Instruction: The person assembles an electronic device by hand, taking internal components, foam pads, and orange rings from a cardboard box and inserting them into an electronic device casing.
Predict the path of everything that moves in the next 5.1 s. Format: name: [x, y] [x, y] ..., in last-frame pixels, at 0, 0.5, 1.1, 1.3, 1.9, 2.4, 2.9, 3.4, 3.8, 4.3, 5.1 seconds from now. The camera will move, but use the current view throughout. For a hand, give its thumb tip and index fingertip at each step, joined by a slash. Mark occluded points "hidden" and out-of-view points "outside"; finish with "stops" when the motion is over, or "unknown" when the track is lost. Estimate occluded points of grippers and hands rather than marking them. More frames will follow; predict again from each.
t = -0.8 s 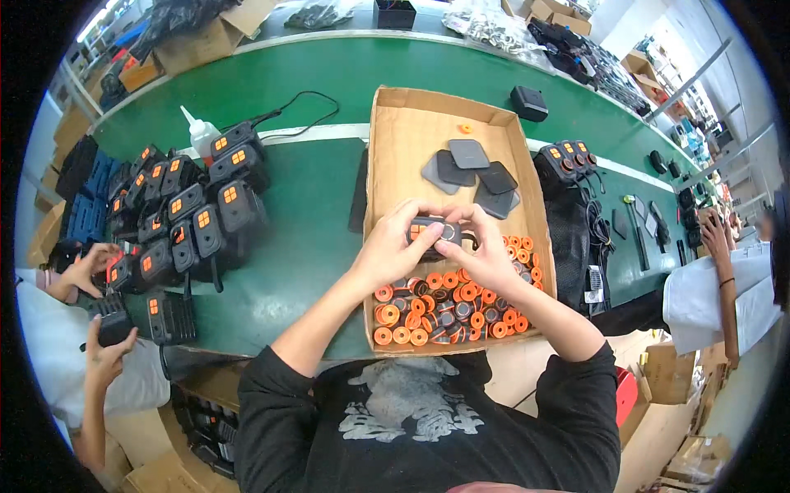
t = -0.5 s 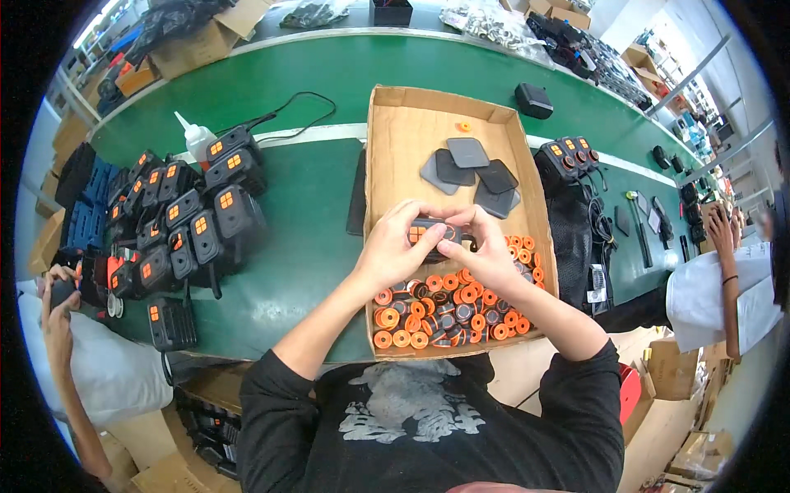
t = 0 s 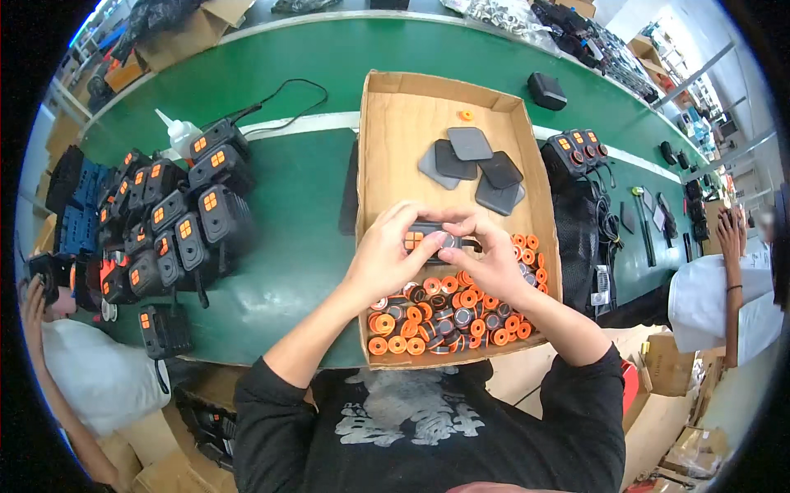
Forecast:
black speaker casing with orange buttons: [431, 243] [430, 243] [418, 238] [419, 251] [447, 261] [446, 265] [452, 272] [453, 274] [455, 265] [452, 260] [456, 273]
dark square mesh grille: [469, 143] [468, 144] [516, 146] [513, 207] [475, 250] [470, 276] [456, 281] [455, 285] [465, 286] [460, 278] [470, 292]
left hand: [438, 237]/[434, 218] [439, 273]/[430, 202] [423, 266]/[408, 215] [411, 238]/[414, 217] [434, 275]/[439, 232] [426, 258]/[435, 231] [436, 269]/[447, 240] [443, 289]/[445, 235] [445, 296]/[435, 225] [442, 296]/[426, 221] [420, 311]/[425, 238]
right hand: [442, 255]/[445, 230] [481, 179]/[475, 162] [544, 147]/[545, 122] [531, 234]/[540, 184] [468, 270]/[484, 228] [478, 307]/[481, 258] [480, 316]/[462, 275] [484, 314]/[467, 287] [460, 315]/[471, 260] [452, 314]/[462, 250] [461, 318]/[512, 237]

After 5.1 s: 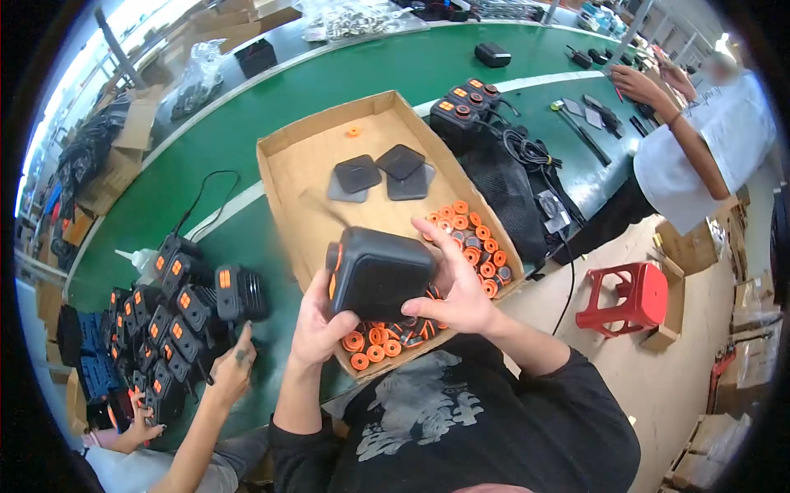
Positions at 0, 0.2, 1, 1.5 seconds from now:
black speaker casing with orange buttons: [380, 274] [396, 275] [377, 275] [358, 283]
dark square mesh grille: [383, 285] [399, 288] [384, 285] [364, 294]
left hand: [360, 318]/[347, 256] [382, 316]/[373, 267] [374, 293]/[367, 260] [337, 299]/[333, 266]
right hand: [402, 309]/[417, 218] [419, 305]/[431, 207] [382, 314]/[370, 258] [365, 334]/[349, 285]

